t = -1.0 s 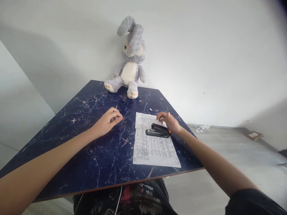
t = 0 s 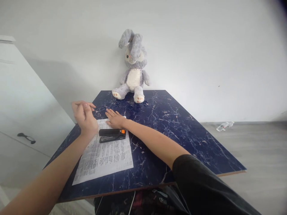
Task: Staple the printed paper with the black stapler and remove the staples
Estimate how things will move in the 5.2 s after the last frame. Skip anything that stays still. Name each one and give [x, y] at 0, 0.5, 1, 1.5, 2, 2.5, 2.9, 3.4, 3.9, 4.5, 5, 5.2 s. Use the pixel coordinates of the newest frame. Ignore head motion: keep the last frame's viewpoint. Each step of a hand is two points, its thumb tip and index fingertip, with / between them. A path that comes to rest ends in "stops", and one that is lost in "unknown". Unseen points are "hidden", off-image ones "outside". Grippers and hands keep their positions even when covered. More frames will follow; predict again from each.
black stapler with orange button: [112, 135] [145, 132] [143, 133] [169, 129] [162, 136] [161, 136] [161, 135] [161, 135] [158, 119] [146, 131] stops
printed paper: [106, 150] [141, 145] [140, 145] [136, 129] [136, 128] [135, 128] [134, 131] [137, 135] [140, 142] stops
left hand: [85, 104]/[95, 109] [130, 125]/[129, 120] [130, 127]/[132, 123] [120, 117]/[122, 112] [119, 117]/[121, 111] [119, 117]/[121, 112] [120, 118]/[123, 113] [127, 124]/[127, 121] [136, 135]/[136, 125] [137, 137]/[135, 124] [134, 132]/[136, 132] [133, 132]/[135, 134]
right hand: [106, 122]/[105, 114] [134, 120]/[133, 113] [142, 136]/[145, 132] [168, 135]/[167, 132] [160, 144]/[159, 140] [148, 135]/[152, 138] [147, 138]/[149, 136] [159, 143]/[158, 139] [158, 121]/[158, 121] [155, 135]/[147, 131] [150, 132]/[146, 130] [149, 133]/[145, 131]

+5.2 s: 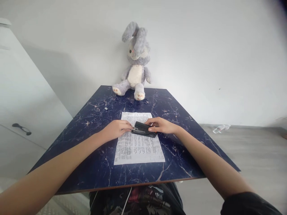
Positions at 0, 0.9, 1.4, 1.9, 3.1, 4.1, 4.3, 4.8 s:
black stapler with orange button: [145, 130] [140, 120] [144, 121] [139, 124] stops
left hand: [132, 129]/[134, 131] [128, 118]/[132, 118] [123, 113]/[125, 115] [138, 141]/[136, 139] [115, 116]/[118, 116] [129, 120]/[129, 121] stops
right hand: [148, 130]/[144, 128] [146, 127]/[137, 124] [144, 125]/[142, 120] [141, 137]/[135, 134] [164, 114]/[163, 111] [162, 114]/[160, 112] stops

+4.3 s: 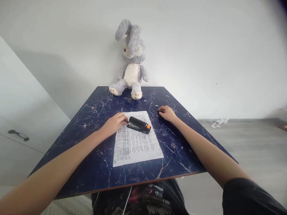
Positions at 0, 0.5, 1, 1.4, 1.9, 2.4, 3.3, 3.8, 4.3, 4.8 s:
black stapler with orange button: [139, 125] [139, 125] [138, 125] [138, 128] [138, 130] [152, 125] [148, 124] [120, 130] [156, 129] [146, 129]
printed paper: [136, 139] [136, 139] [136, 139] [142, 146] [143, 147] [152, 140] [145, 136] [116, 149] [154, 143] [144, 145]
left hand: [127, 121]/[127, 122] [127, 121]/[128, 122] [121, 122]/[123, 121] [131, 128]/[130, 129] [128, 124]/[129, 120] [126, 123]/[126, 121] [115, 110]/[119, 114] [102, 104]/[108, 109] [118, 115]/[118, 118] [129, 126]/[129, 118]
right hand: [160, 112]/[158, 111] [160, 112]/[158, 111] [155, 108]/[154, 109] [134, 132]/[133, 128] [136, 133]/[133, 128] [149, 128]/[151, 125] [134, 112]/[137, 106] [109, 118]/[111, 108] [139, 116]/[139, 109] [136, 107]/[134, 109]

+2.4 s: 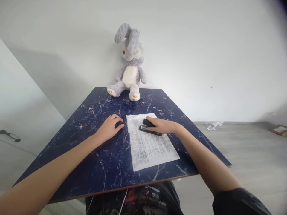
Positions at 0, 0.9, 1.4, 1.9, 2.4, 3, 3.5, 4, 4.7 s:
black stapler with orange button: [150, 127] [146, 126] [118, 132] [153, 131] [143, 131] [163, 115] [163, 126] [162, 133] [160, 135]
printed paper: [149, 142] [143, 138] [113, 151] [151, 145] [141, 148] [136, 143] hidden hidden [131, 129]
left hand: [124, 124]/[124, 123] [113, 112]/[117, 115] [100, 105]/[105, 111] [116, 117]/[116, 119] [127, 128]/[126, 120] [128, 129]/[128, 124] unknown
right hand: [146, 129]/[148, 127] [132, 114]/[135, 107] [106, 119]/[109, 109] [137, 118]/[137, 111] [134, 109]/[132, 111] [161, 117]/[160, 116] [162, 131]/[164, 128] [163, 141]/[166, 134] [160, 143]/[164, 137]

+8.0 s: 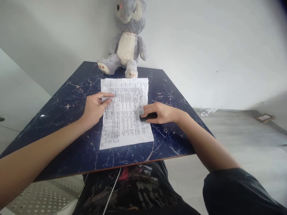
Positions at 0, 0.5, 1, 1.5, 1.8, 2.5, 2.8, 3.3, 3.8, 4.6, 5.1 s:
black stapler with orange button: [149, 116] [152, 115] [153, 116] [151, 105] [126, 113] [124, 115] [128, 115] [128, 116] [125, 107] [128, 104] [127, 114]
printed paper: [126, 112] [126, 119] [126, 120] [125, 123] [125, 123] [125, 123] [128, 124] [122, 124] stops
left hand: [112, 101]/[114, 97] [113, 105]/[116, 101] [117, 109]/[115, 99] [117, 110]/[116, 102] [113, 105]/[118, 104] [112, 102]/[117, 102] [113, 102]/[118, 103] [114, 100]/[119, 102] [111, 97]/[115, 99] [116, 102]/[118, 103] [116, 105]/[114, 101]
right hand: [147, 122]/[144, 121] [151, 123]/[149, 117] [157, 123]/[156, 119] [151, 110]/[154, 109] [127, 119]/[134, 117] [135, 127]/[131, 119] [139, 126]/[136, 119] [136, 126]/[134, 119] [131, 115]/[125, 111] [133, 110]/[128, 111] [123, 113]/[123, 102]

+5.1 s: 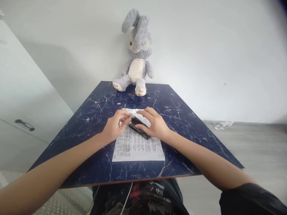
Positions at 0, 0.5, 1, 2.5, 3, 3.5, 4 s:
black stapler with orange button: [139, 127] [138, 125] [141, 127] [150, 128] [167, 128] [165, 130] [141, 127]
printed paper: [138, 137] [138, 137] [138, 137] [150, 138] [160, 138] [161, 139] [141, 138]
left hand: [130, 119]/[129, 115] [134, 130]/[132, 128] [129, 123]/[132, 126] [127, 114]/[128, 120] [127, 114]/[127, 120] [120, 111]/[121, 108] [118, 112]/[122, 107]
right hand: [136, 126]/[136, 116] [140, 127]/[133, 125] [158, 107]/[158, 106] [151, 133]/[149, 125] [165, 132]/[166, 127] [162, 132]/[164, 128] [141, 131]/[143, 126]

